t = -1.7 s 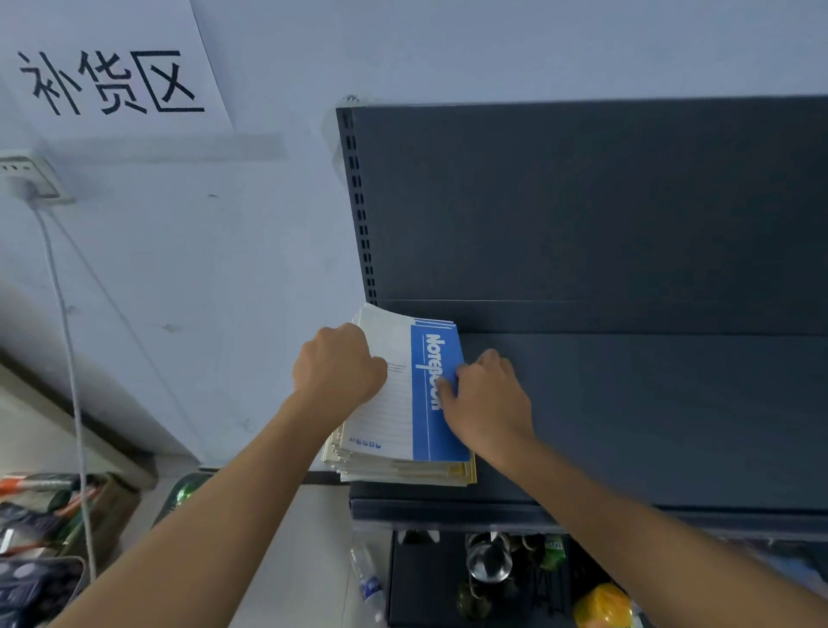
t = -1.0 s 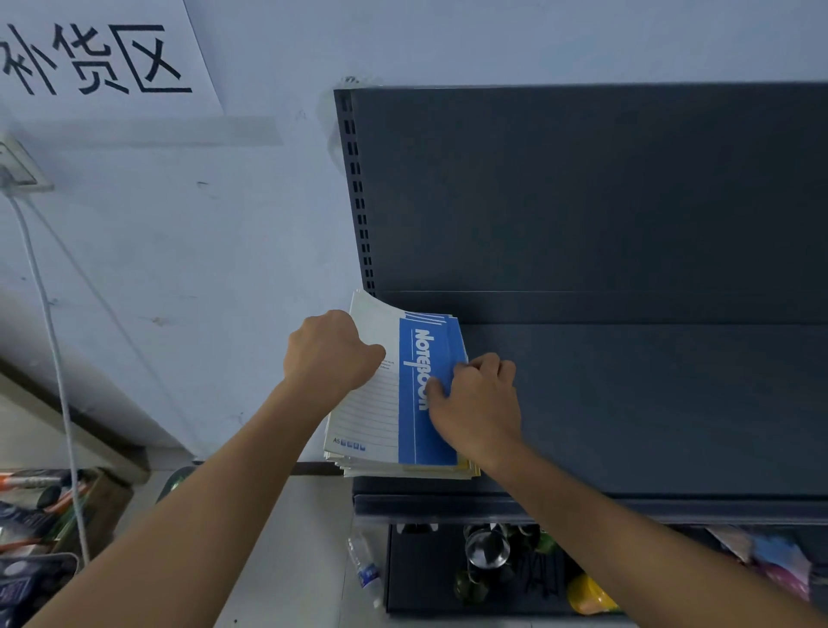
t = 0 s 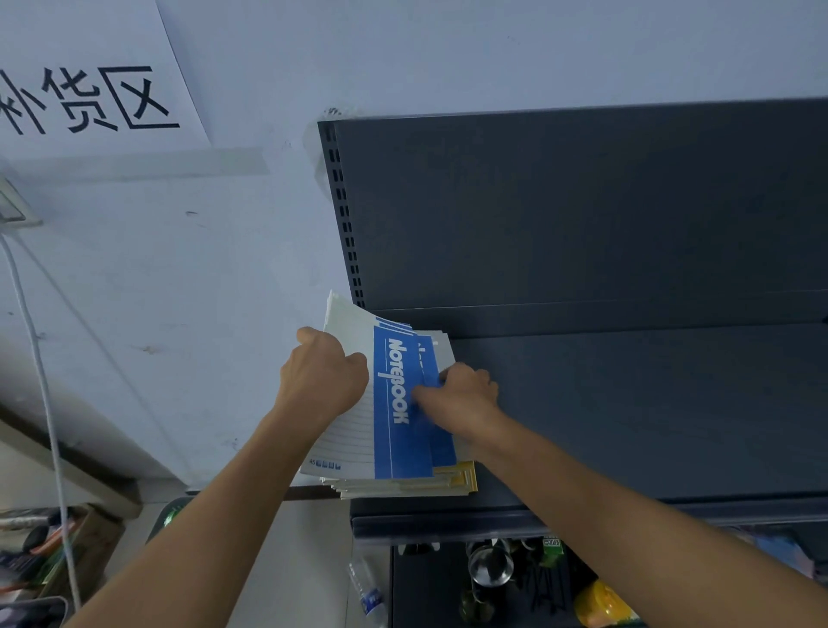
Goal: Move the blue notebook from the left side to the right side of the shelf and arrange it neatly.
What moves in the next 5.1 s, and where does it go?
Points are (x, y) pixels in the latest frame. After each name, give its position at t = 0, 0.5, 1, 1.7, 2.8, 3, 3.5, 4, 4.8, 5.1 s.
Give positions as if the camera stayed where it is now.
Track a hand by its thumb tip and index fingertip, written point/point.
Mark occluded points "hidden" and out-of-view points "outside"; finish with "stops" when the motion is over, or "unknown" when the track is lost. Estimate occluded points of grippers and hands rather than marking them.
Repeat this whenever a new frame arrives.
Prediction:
blue and white notebook stack: (371, 399) (375, 398) (419, 371) (806, 432) outside outside outside outside outside outside
left hand: (350, 351)/(325, 350) (343, 349)/(332, 352) (383, 324)/(385, 333) (742, 371)/(713, 346) outside outside outside outside outside outside
right hand: (409, 388)/(434, 388) (407, 384)/(419, 376) (456, 354)/(455, 364) outside outside outside outside outside outside outside

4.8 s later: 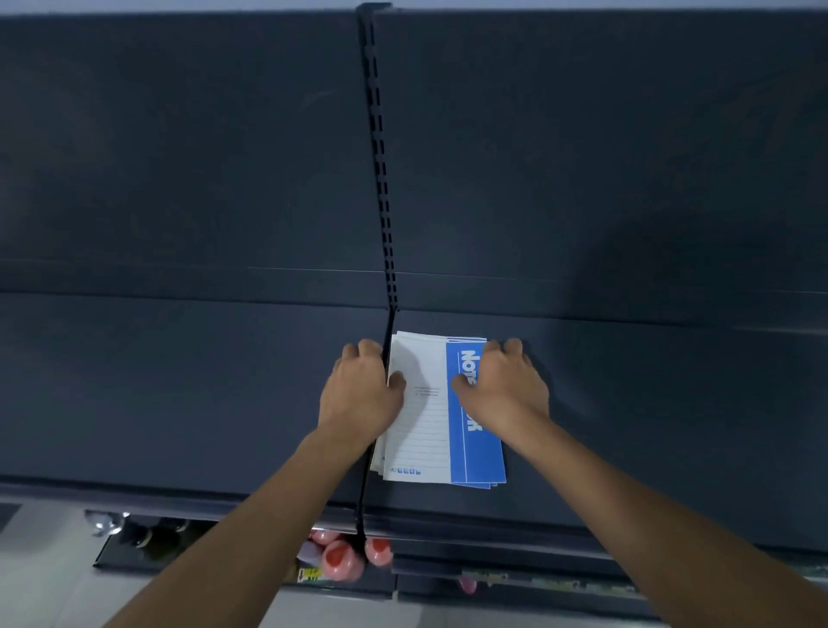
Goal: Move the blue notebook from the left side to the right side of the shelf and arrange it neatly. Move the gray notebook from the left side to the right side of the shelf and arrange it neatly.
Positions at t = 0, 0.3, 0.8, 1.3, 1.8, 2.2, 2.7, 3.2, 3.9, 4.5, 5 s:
blue and white notebook stack: (439, 409) (432, 390) stops
left hand: (397, 369)/(378, 348) (326, 372)/(310, 356) outside outside outside outside outside outside outside outside outside
right hand: (463, 370)/(486, 362) (380, 358)/(391, 332) (61, 437)/(72, 397) outside outside outside outside outside outside outside outside

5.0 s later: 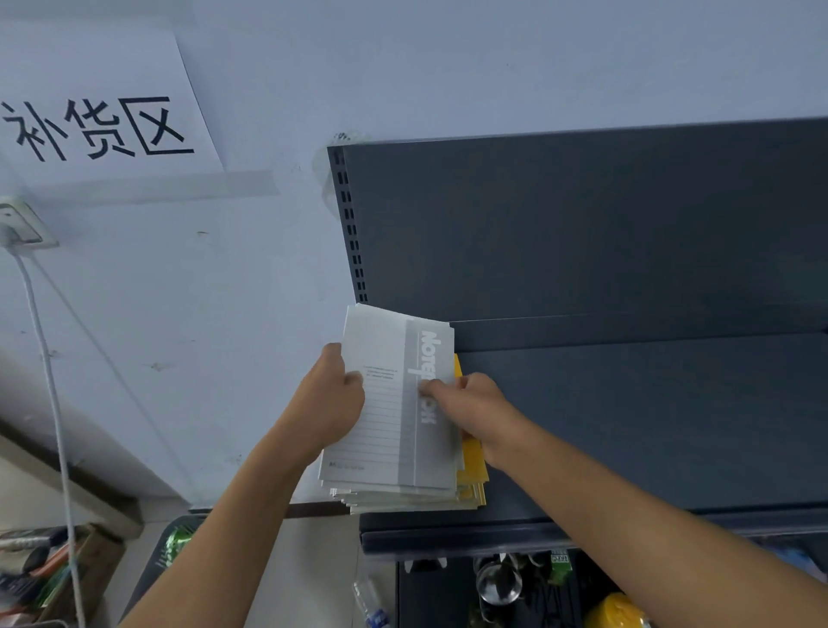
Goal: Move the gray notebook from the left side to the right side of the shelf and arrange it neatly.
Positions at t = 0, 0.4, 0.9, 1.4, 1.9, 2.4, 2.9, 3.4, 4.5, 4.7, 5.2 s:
gray and white notebook stack: (393, 401) (478, 398) (695, 427) outside outside outside outside outside outside outside outside
left hand: (349, 370)/(353, 359) (438, 354)/(426, 356) (656, 373)/(633, 362) outside outside outside outside outside outside outside outside
right hand: (423, 384)/(430, 392) (516, 372)/(524, 378) (752, 408)/(755, 422) outside outside outside outside outside outside outside outside

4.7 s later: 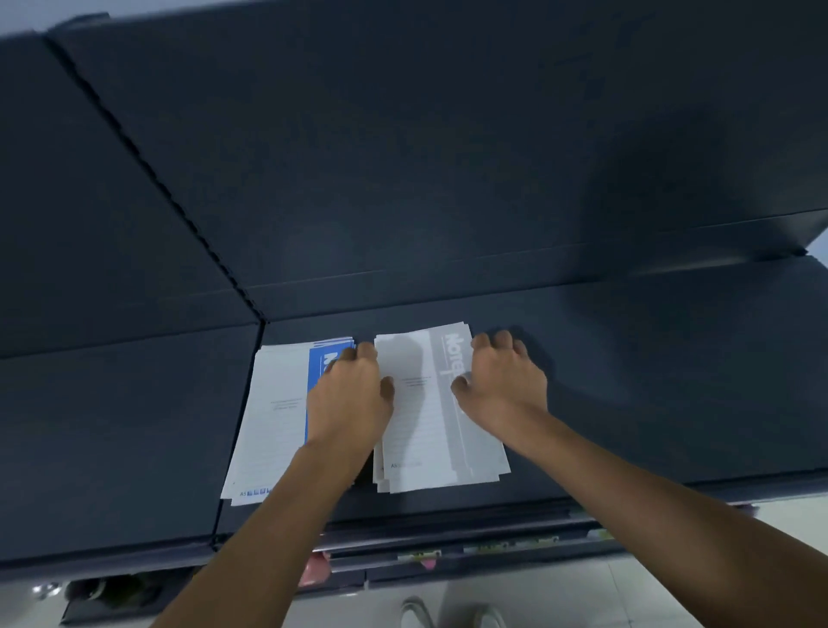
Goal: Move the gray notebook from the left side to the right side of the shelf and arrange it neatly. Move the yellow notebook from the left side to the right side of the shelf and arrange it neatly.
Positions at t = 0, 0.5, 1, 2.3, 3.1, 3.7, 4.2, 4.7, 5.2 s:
gray and white notebook stack: (433, 409) (432, 390) stops
left hand: (385, 370)/(371, 360) (157, 422)/(156, 409) outside outside outside outside outside outside outside
right hand: (464, 372)/(478, 352) (222, 396)/(219, 376) outside outside outside outside outside outside outside

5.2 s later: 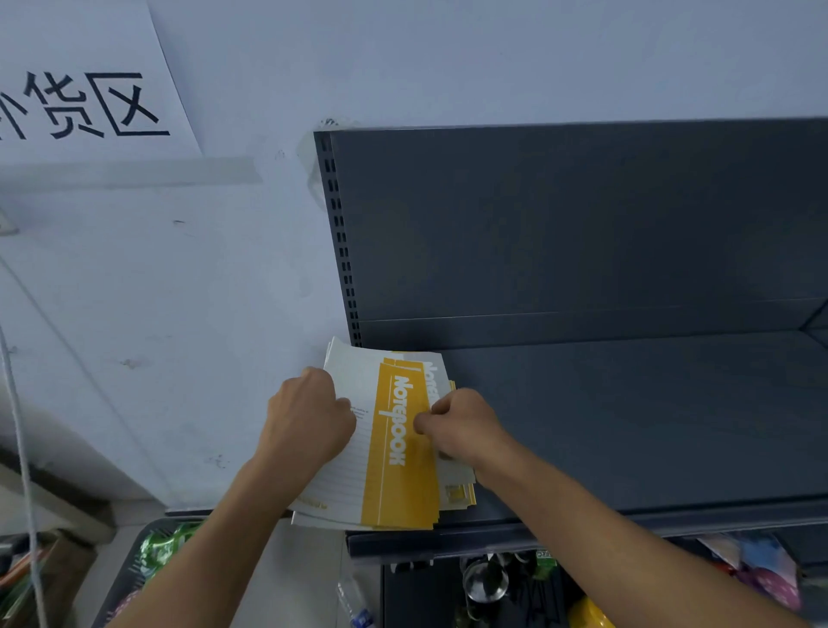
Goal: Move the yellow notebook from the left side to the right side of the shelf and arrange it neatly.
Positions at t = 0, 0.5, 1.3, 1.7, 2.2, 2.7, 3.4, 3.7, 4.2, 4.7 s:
yellow and white notebook stack: (370, 440) (367, 441) (348, 428) (382, 388) (613, 408) outside outside outside outside outside
left hand: (337, 394)/(323, 404) (333, 395)/(326, 401) (315, 385)/(297, 390) (351, 338)/(328, 349) (572, 364)/(549, 352) outside outside outside outside outside
right hand: (416, 419)/(426, 426) (399, 422)/(416, 435) (401, 414)/(423, 425) (416, 359)/(425, 366) (644, 386)/(652, 384) outside outside outside outside outside

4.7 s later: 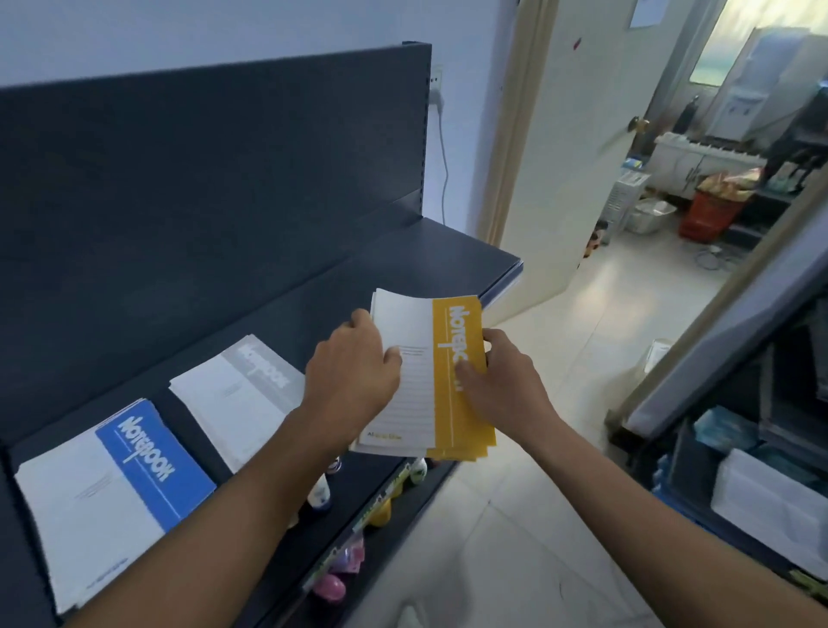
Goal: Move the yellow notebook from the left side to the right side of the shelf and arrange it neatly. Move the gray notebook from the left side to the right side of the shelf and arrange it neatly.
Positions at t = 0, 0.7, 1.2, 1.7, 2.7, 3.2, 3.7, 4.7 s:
yellow and white notebook stack: (424, 375) (369, 294) (349, 305) (350, 308) (307, 316) hidden hidden hidden
left hand: (393, 341)/(369, 326) (336, 298)/(316, 303) (316, 324)/(300, 330) (317, 324)/(295, 328) outside outside unknown
right hand: (465, 355)/(470, 334) (392, 288)/(387, 283) (356, 305)/(349, 291) (357, 312)/(361, 304) (23, 510)/(10, 503) outside unknown

